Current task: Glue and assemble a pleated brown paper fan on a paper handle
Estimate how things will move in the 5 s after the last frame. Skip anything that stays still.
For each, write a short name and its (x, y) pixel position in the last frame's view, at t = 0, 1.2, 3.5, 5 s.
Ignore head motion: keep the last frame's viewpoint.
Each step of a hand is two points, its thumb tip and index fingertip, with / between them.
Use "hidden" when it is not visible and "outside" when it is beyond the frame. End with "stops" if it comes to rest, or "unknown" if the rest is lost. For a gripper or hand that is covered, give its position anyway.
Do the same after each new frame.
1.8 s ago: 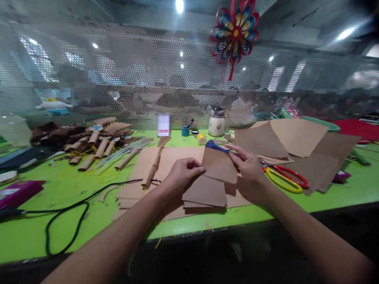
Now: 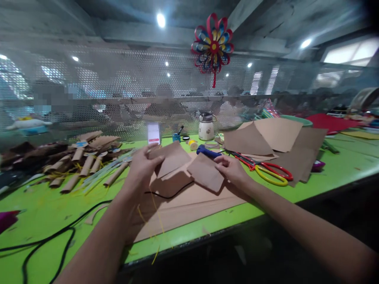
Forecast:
small brown paper square: (173, 160) (206, 182) (206, 192) hidden
stack of small brown paper squares: (206, 172) (258, 150) (257, 145) (252, 151)
blue hot glue gun: (206, 152) (206, 152) (206, 152) (186, 159)
left hand: (168, 157)/(160, 144) (195, 182)/(196, 176) (198, 189)/(202, 192) unknown
right hand: (215, 166)/(214, 164) (251, 140)/(252, 139) (240, 139)/(239, 135) (194, 166)/(192, 160)

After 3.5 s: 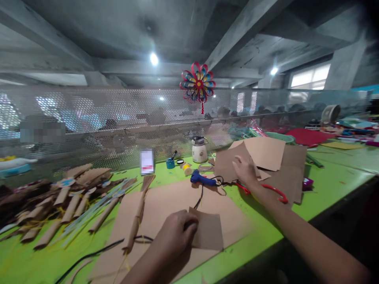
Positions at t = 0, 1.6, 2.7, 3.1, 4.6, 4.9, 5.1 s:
small brown paper square: (205, 230) hidden (191, 227) (191, 229) (191, 224) (197, 220) (196, 228)
blue hot glue gun: (201, 179) (183, 189) (181, 192) stops
right hand: (233, 164)/(232, 160) (191, 197)/(188, 190) (203, 235)/(202, 242) (203, 238)/(203, 243) (210, 225)/(197, 221) (205, 209)/(206, 221) (203, 215)/(202, 222)

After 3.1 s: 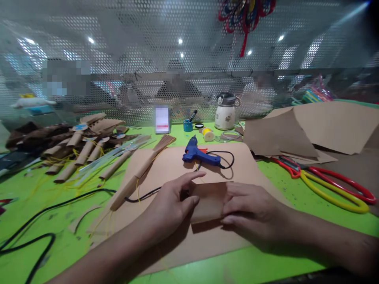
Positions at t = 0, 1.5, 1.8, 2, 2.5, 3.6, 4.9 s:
small brown paper square: (209, 203) (211, 200) (221, 197) (219, 207) (222, 211) (229, 231) (230, 237)
left hand: (200, 199)/(205, 176) (202, 185)/(203, 183) unknown
right hand: (227, 221)/(227, 226) (242, 208)/(223, 199) (238, 186)/(234, 200) (233, 194)/(227, 200) (237, 183)/(227, 192) (236, 199)/(227, 200) (227, 200)/(227, 206)

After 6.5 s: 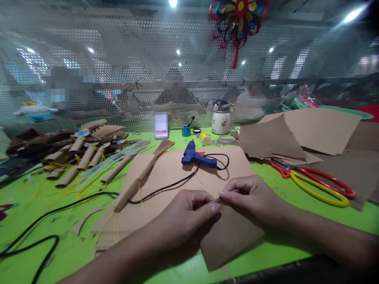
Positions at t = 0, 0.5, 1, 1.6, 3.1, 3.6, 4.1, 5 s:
small brown paper square: (229, 231) (226, 232) (224, 231) (229, 225) (227, 239) (217, 229) (221, 224) (222, 187)
left hand: (223, 206)/(217, 219) (218, 201)/(214, 219) (218, 200)/(215, 221) (221, 204)/(212, 209) (225, 210)/(215, 221) (214, 205)/(202, 215) (211, 203)/(204, 212) (197, 201)/(209, 198)
right hand: (222, 196)/(225, 205) (222, 195)/(225, 205) (224, 191)/(226, 195) (224, 195)/(228, 200) (223, 205)/(227, 211) (233, 187)/(238, 189) (225, 194)/(231, 200) (258, 197)/(240, 198)

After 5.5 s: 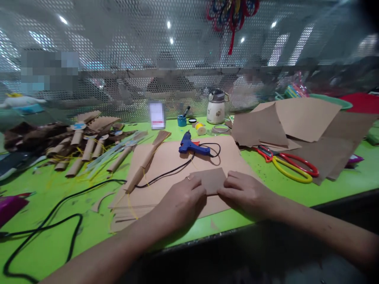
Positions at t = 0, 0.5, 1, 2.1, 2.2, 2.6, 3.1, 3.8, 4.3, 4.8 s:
small brown paper square: (210, 181) (209, 180) (209, 181) (210, 181) (210, 181) (211, 181) (211, 182) (211, 182) (212, 204) (212, 202)
left hand: (205, 195)/(207, 200) (204, 190)/(203, 198) (201, 188)/(200, 197) (207, 195)/(215, 196) (207, 196)/(214, 197) (208, 200)/(211, 202) (200, 203)/(194, 213) (201, 197)/(202, 200) (202, 193)/(195, 206) (200, 186)/(197, 198)
right hand: (226, 194)/(222, 197) (222, 188)/(222, 192) (222, 187)/(228, 191) (226, 188)/(229, 188) (226, 188)/(227, 189) (228, 191)/(221, 194) (238, 197)/(233, 201) (221, 194)/(222, 195) (228, 190)/(225, 194) (221, 185)/(222, 191)

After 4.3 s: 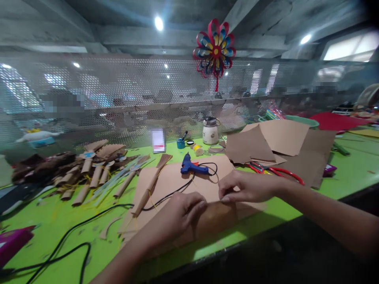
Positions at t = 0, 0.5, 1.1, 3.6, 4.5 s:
left hand: (206, 206)/(201, 220) (203, 203)/(201, 215) (203, 203)/(203, 213) (201, 208)/(203, 218) (198, 209)/(198, 215)
right hand: (227, 202)/(225, 206) (222, 201)/(223, 207) (217, 201)/(221, 208) (223, 203)/(224, 207) (225, 203)/(224, 207)

